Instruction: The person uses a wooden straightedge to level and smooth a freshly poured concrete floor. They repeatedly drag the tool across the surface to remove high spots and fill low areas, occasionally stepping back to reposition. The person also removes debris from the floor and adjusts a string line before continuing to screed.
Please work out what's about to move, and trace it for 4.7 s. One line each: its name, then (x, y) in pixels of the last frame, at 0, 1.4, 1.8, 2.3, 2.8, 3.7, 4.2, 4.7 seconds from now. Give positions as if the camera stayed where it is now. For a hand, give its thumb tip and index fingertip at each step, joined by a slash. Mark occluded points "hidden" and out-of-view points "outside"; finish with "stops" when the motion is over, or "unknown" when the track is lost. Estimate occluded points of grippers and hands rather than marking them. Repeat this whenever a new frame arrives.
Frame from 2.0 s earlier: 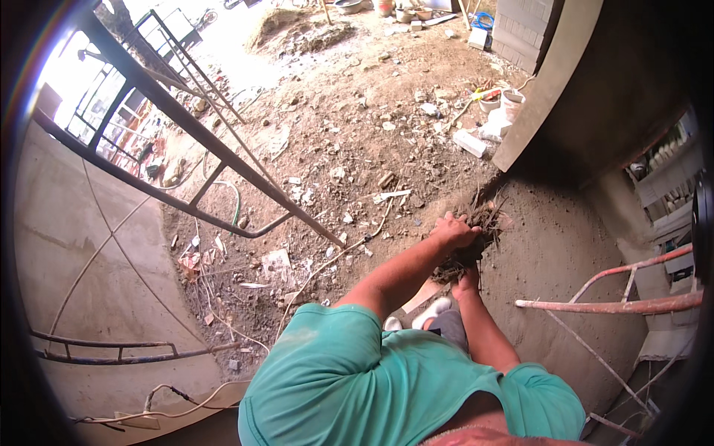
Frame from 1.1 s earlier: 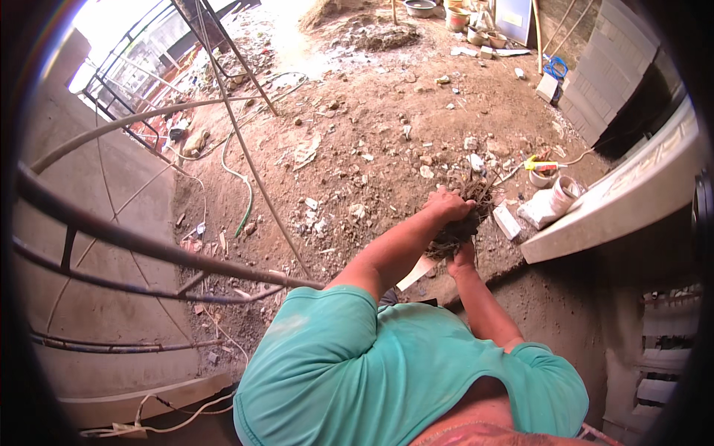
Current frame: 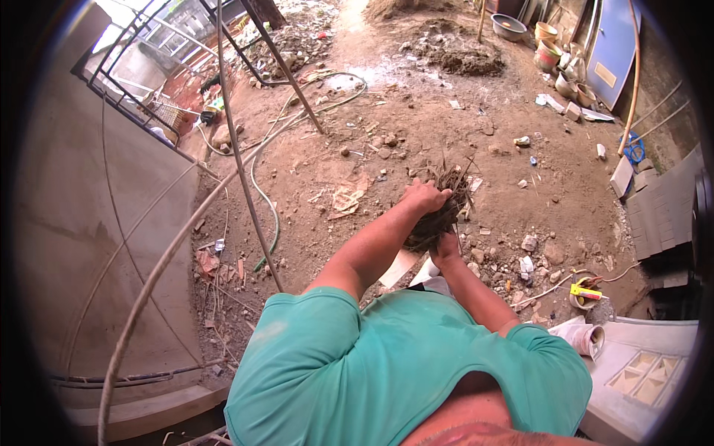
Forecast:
flat wooden straightedge board: (405, 261) (377, 90) (378, 66) (352, 58) (344, 59) (343, 33) (350, 65) (324, 72)
clump of muddy debris and twigs: (437, 212) (400, 80) (392, 66) (368, 58) (321, 62) (321, 62) hidden hidden
left hand: (450, 192)/(430, 182) (393, 48)/(383, 53) (385, 35)/(376, 40) (358, 32)/(353, 38) (299, 61)/(292, 68) (331, 91)/(330, 95) (378, 106)/(377, 109) (429, 123)/(431, 126)
right hand: (439, 224)/(438, 212) (392, 66)/(389, 65) (386, 50)/(383, 50) (360, 45)/(359, 45) (345, 54)/(349, 57) (346, 31)/(345, 30) (362, 51)/(360, 54) (327, 66)/(324, 70)

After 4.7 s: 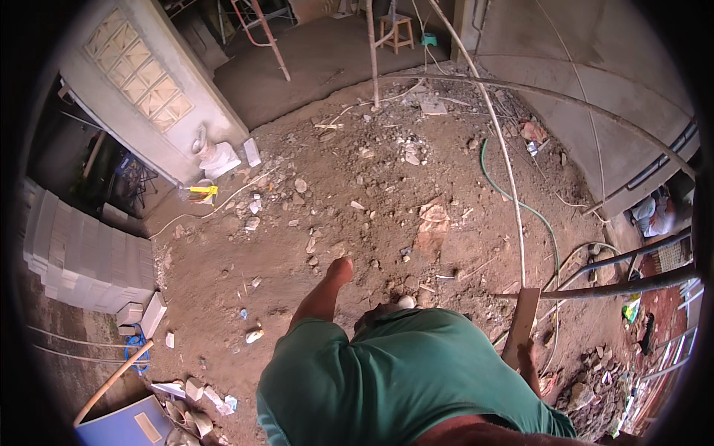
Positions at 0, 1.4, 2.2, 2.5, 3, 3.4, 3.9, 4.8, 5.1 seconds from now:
flat wooden straightedge board: (519, 334) (432, 220) (405, 142) (398, 137) (391, 109) (383, 100) (365, 90) (370, 64) (369, 44)
left hand: (347, 271)/(346, 270) (275, 287)/(275, 289) (281, 179)/(279, 183) (282, 184)/(280, 188) (275, 146)/(275, 149) (266, 164)/(265, 169) (265, 125)/(264, 130) (282, 73)/(281, 75) (292, 49)/(291, 51)
right hand: (519, 347)/(520, 338) (437, 220)/(440, 211) (405, 140)/(409, 136) (399, 138)/(402, 136) (388, 104)/(395, 103) (381, 96)/(387, 94) (366, 87)/(372, 87) (372, 62)/(375, 62) (370, 42)/(376, 42)

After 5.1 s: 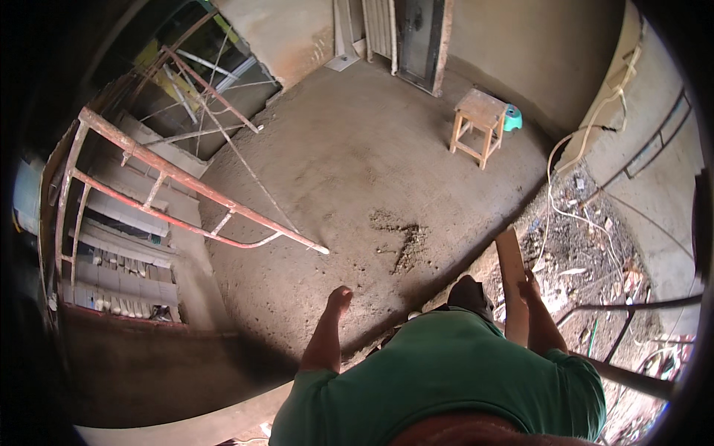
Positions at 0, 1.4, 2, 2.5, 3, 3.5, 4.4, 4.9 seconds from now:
flat wooden straightedge board: (514, 285) (465, 129) (423, 97) (376, 71) (363, 66) (354, 59) (322, 51) (315, 60)
left hand: (352, 296)/(352, 295) (338, 181)/(337, 188) (312, 162)/(315, 164) (307, 143)/(308, 142) (283, 138)/(284, 139) (283, 111)/(283, 114) (289, 97)/(289, 100) (287, 79)/(288, 83)
right hand: (518, 284)/(524, 272) (471, 136)/(473, 132) (427, 100)/(428, 97) (379, 67)/(379, 67) (360, 66)/(360, 65) (353, 59)/(354, 57) (320, 48)/(322, 47) (314, 57)/(316, 57)

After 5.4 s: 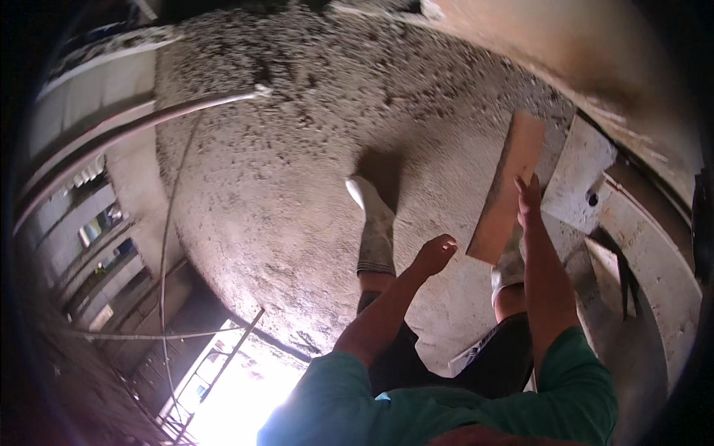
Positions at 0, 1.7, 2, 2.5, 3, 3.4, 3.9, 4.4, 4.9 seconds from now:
flat wooden straightedge board: (509, 187) (505, 126) (517, 143) (436, 106) (454, 99) (451, 101) (405, 93) (390, 70) (450, 113)
left hand: (454, 247)/(452, 243) (440, 257)/(442, 250) (439, 254)/(440, 246) (433, 247)/(434, 240) (434, 245)/(436, 238) (429, 238)/(432, 232) (423, 229)/(427, 223) (420, 224)/(425, 219) (425, 255)/(435, 237)
right hand: (517, 176)/(524, 170) (507, 114)/(524, 110) (529, 127)/(543, 126) (441, 99)/(457, 88) (457, 84)/(479, 79) (452, 85)/(468, 78) (405, 87)/(420, 77) (389, 63)/(395, 55) (446, 98)/(466, 94)

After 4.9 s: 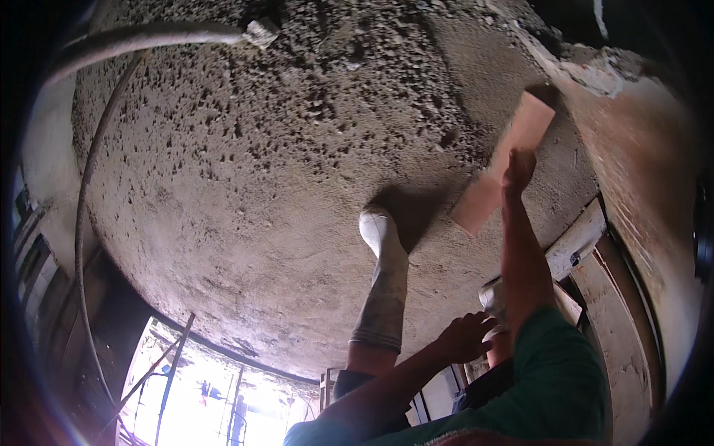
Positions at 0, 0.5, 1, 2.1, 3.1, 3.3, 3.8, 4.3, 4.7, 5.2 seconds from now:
flat wooden straightedge board: (503, 162) (372, 73) (477, 156) (475, 59) (406, 27) outside outside outside (474, 145) (457, 158)
left hand: (491, 343)/(494, 319) (485, 334)/(488, 308) (494, 342)/(496, 315) (515, 275)/(510, 241) (538, 277)/(532, 235) (536, 275)/(529, 235) (540, 265)/(538, 216) (534, 239)/(529, 199) (367, 47)/(361, 44) outside
right hand: (510, 147)/(525, 148) (360, 40)/(381, 30) (480, 130)/(493, 129) (472, 41)/(481, 38) (396, 12)/(412, 13) outside outside outside (479, 133)/(493, 127) (465, 151)/(474, 153)

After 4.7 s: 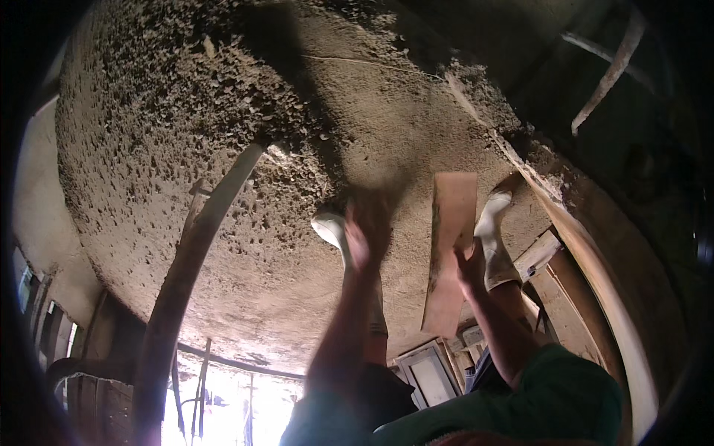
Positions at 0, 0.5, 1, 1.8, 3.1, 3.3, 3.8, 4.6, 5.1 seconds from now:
flat wooden straightedge board: (450, 254) (438, 266) (445, 269) (446, 266) (555, 386) (550, 368) (552, 344) (572, 340) hidden
thin string line: (357, 61) (357, 61) (330, 96) (363, 221) hidden hidden outside hidden hidden
left hand: (389, 203)/(384, 195) (411, 82)/(420, 66) (410, 111)/(403, 106) (348, 288)/(340, 286) unknown
right hand: (454, 247)/(464, 239) (443, 263)/(449, 257) (451, 260)/(452, 254) (451, 253)/(453, 244) (564, 390)/(573, 372) (553, 370)/(562, 354) (549, 350)/(557, 339) (570, 349)/(575, 337) unknown

